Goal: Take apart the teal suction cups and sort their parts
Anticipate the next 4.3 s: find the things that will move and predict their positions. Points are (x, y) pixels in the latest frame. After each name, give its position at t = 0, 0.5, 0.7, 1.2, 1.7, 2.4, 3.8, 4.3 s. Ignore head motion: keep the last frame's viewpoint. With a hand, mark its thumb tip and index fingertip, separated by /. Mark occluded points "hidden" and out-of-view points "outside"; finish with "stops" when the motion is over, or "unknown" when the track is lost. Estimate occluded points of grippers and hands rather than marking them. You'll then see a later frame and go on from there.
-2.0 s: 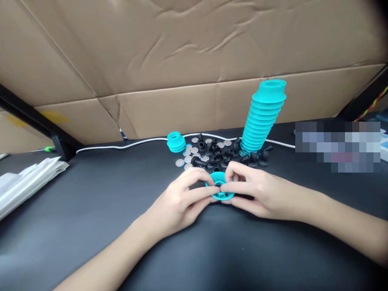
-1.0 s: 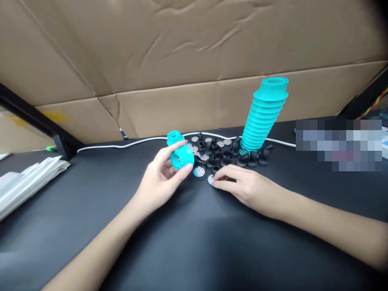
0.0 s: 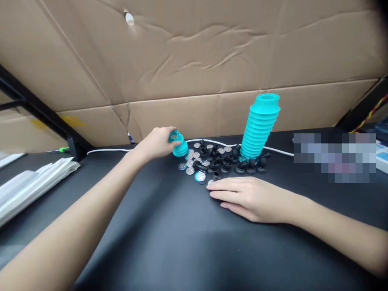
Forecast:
teal suction cup housing: (266, 102) (266, 102) (266, 102) (266, 102) (266, 102) (265, 101) (219, 201) (221, 194)
left hand: (180, 141)/(178, 133) (194, 142)/(188, 126) (210, 170)/(218, 152) (197, 218)/(220, 193) (200, 221)/(220, 192) (201, 220)/(217, 194) (203, 208)/(214, 190) (200, 204)/(210, 189)
right hand: (225, 205)/(209, 197) (226, 203)/(212, 197) (227, 199)/(213, 190) (237, 213)/(217, 190) (239, 181)/(225, 175) (255, 107)/(259, 93) (224, 216)/(215, 197) (226, 205)/(210, 183)

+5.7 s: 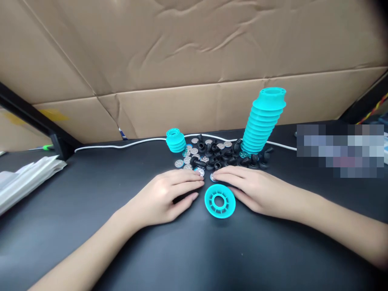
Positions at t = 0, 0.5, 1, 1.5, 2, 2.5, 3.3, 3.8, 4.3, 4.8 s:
teal suction cup housing: (220, 201) (218, 200) (212, 199) (215, 202) stops
perforated metal disc: (213, 177) (213, 177) (213, 177) (218, 179) (219, 179) (220, 179) (223, 180) (224, 180) (226, 178) (228, 175)
left hand: (194, 195)/(208, 186) (203, 201)/(212, 199) (203, 209)/(215, 188) (205, 211)/(214, 191) stops
right hand: (230, 190)/(211, 181) (236, 192)/(224, 194) (229, 197)/(227, 202) (226, 183)/(216, 177) (228, 182)/(219, 179) (226, 184)/(218, 179) (227, 184)/(218, 179) (227, 184)/(218, 180) (227, 178)/(222, 178) (231, 175)/(228, 179)

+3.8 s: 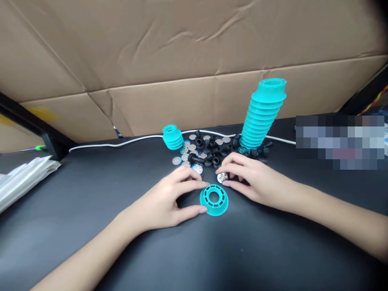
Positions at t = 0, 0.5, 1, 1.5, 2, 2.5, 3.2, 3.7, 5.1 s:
perforated metal disc: (222, 177) (224, 174) (226, 171) (222, 183) (214, 194) (213, 194) (214, 196) (214, 196) hidden
blue rubber disc: (221, 179) (219, 176) (219, 176) (219, 176) (219, 176) (219, 176) (219, 177) (220, 182) (213, 195)
right hand: (226, 181)/(217, 177) (226, 174)/(221, 175) (230, 171)/(226, 176) (229, 186)/(219, 188) (228, 200)/(221, 204) (232, 198)/(217, 203) (226, 181)/(217, 178) (230, 178)/(223, 181) (227, 207)/(221, 209)

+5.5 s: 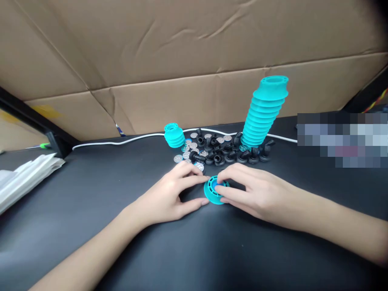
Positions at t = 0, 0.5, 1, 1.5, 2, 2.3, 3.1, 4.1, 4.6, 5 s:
right hand: (229, 194)/(221, 196) (236, 186)/(220, 178) (231, 175)/(227, 177) (231, 191)/(216, 195) (230, 196)/(217, 194) (224, 195)/(211, 191) (224, 198)/(214, 190) (225, 193)/(214, 186) (231, 197)/(216, 188) (226, 201)/(215, 190)

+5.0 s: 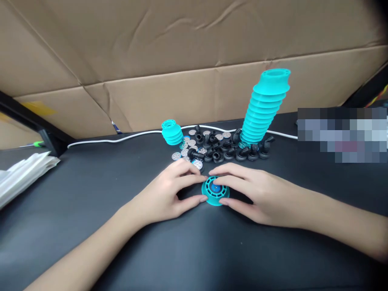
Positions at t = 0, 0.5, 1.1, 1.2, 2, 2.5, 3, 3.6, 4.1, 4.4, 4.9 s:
right hand: (225, 200)/(213, 188) (228, 199)/(213, 194) (227, 201)/(214, 189) (227, 201)/(215, 188) (227, 198)/(215, 189) (229, 196)/(215, 193) (228, 200)/(210, 190) (226, 197)/(210, 188) (226, 205)/(217, 192) (226, 206)/(220, 195) (227, 205)/(217, 197)

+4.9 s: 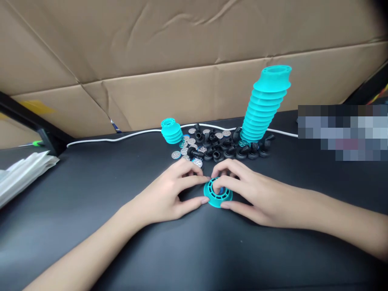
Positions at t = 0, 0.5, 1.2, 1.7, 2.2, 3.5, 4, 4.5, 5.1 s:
black plastic knob: (218, 154) (218, 154) (218, 161) (226, 168) (223, 166) (217, 188) (216, 189) (216, 186) (215, 186)
right hand: (227, 205)/(216, 197) (230, 171)/(216, 162) (223, 167)/(217, 155) (228, 173)/(219, 166) (228, 174)/(217, 164) (225, 193)/(209, 188) (219, 200)/(217, 189) (214, 199)/(221, 186) (220, 198)/(212, 188)

